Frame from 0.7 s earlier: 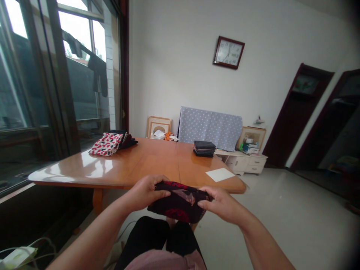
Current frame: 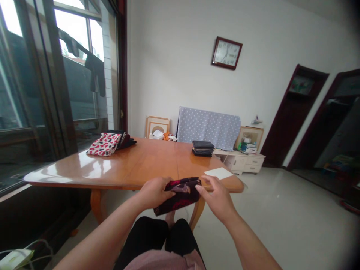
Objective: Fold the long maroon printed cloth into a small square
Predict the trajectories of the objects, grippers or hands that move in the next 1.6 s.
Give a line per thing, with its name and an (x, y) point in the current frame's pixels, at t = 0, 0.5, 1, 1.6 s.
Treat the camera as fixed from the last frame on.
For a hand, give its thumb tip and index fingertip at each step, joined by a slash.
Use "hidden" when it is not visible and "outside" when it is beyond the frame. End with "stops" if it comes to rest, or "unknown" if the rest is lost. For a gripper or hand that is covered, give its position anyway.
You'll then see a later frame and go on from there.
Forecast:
maroon printed cloth: (180, 194) (192, 177) (197, 176) (200, 167)
left hand: (174, 193)/(173, 187) (191, 193)/(196, 182) (175, 167)/(181, 172) (181, 163)/(179, 163)
right hand: (200, 188)/(200, 183) (196, 176)/(191, 178) (202, 176)/(201, 174) (204, 169)/(204, 168)

